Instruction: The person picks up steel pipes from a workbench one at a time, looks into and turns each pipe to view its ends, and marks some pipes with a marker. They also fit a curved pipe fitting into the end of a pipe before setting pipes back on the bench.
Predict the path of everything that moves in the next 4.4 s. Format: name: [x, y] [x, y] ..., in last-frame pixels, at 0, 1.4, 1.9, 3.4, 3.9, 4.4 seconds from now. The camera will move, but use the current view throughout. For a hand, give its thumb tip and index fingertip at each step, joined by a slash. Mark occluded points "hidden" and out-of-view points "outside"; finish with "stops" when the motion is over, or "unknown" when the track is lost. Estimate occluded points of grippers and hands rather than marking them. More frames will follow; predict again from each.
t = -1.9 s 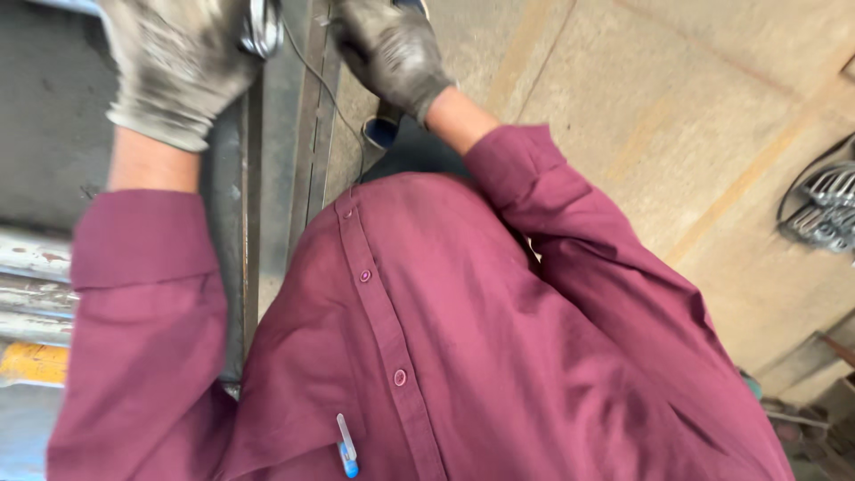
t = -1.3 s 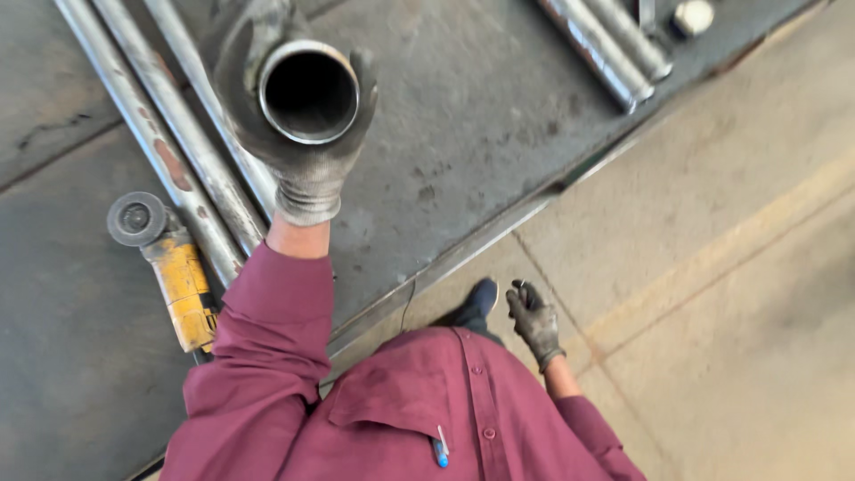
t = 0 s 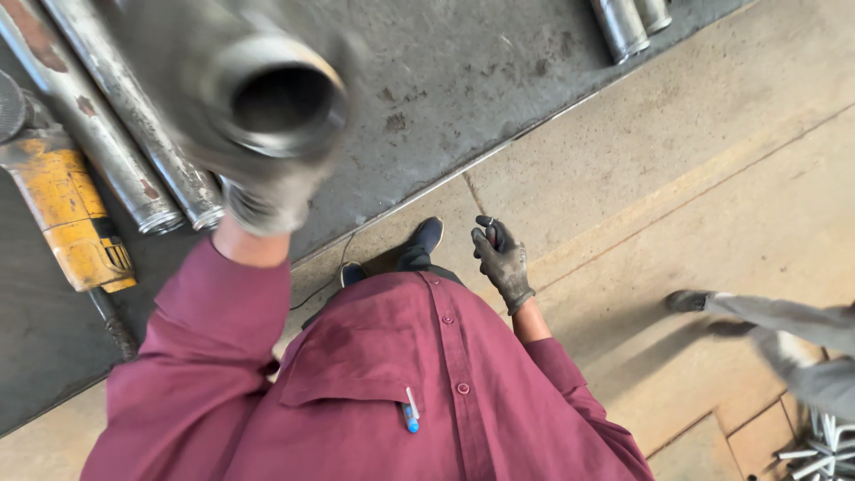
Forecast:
long steel pipe: [274, 91] [274, 32] [300, 104] outside outside outside
small red marking tool with metal tip: [490, 234] [509, 89] [503, 90] [506, 63] [514, 56] [638, 86]
left hand: [349, 128]/[309, 59] [309, 85]/[271, 50] [358, 229]/[298, 237] [304, 132]/[277, 111] [396, 180]/[377, 151] [383, 219]/[375, 193]
right hand: [475, 233]/[478, 220] [494, 96]/[489, 79] [489, 96]/[484, 84] [490, 71]/[491, 73] [495, 63]/[497, 63] [612, 77]/[615, 75]

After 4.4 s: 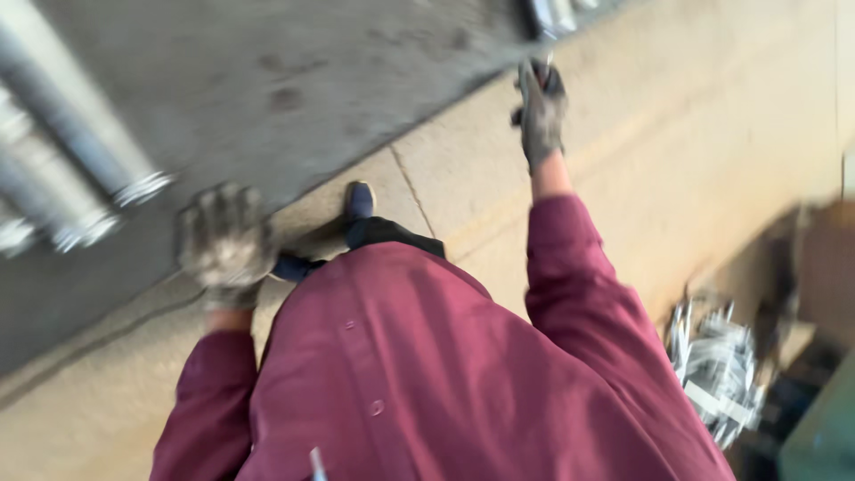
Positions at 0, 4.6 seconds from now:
long steel pipe with rust patches: [548, 16] [378, 162]
small red marking tool with metal tip: [545, 69] [439, 211]
left hand: [269, 218]/[254, 189] [360, 146]/[371, 144]
right hand: [519, 58]/[523, 55] [425, 206]/[424, 220]

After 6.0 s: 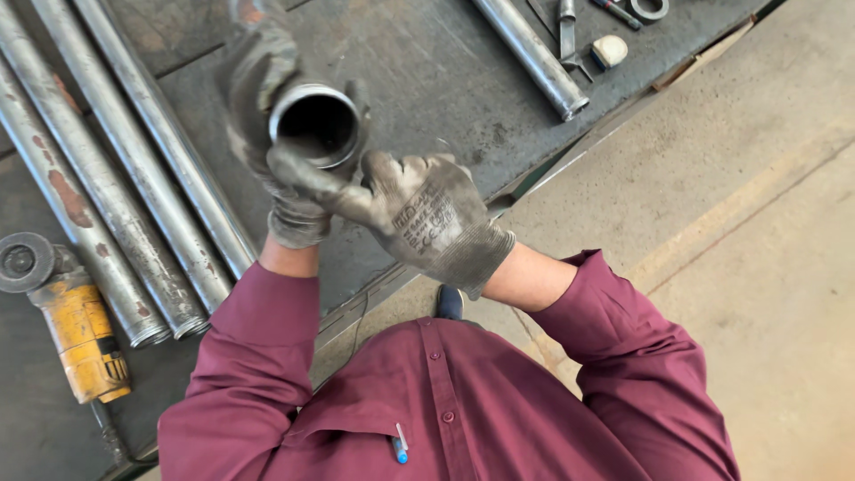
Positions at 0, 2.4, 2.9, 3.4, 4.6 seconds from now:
long steel pipe with rust patches: [307, 118] [233, 31] [337, 155] [288, 97] [218, 87]
small red marking tool with metal tip: hidden [530, 248] [509, 247] [515, 268] hidden
left hand: [361, 88]/[277, 53] outside [281, 65]/[288, 67] [213, 16]/[252, 17] [129, 68]/[210, 40]
right hand: [374, 198]/[346, 166] [510, 251]/[514, 238] [491, 253]/[492, 239] [495, 273]/[498, 258] [318, 230]/[274, 172]

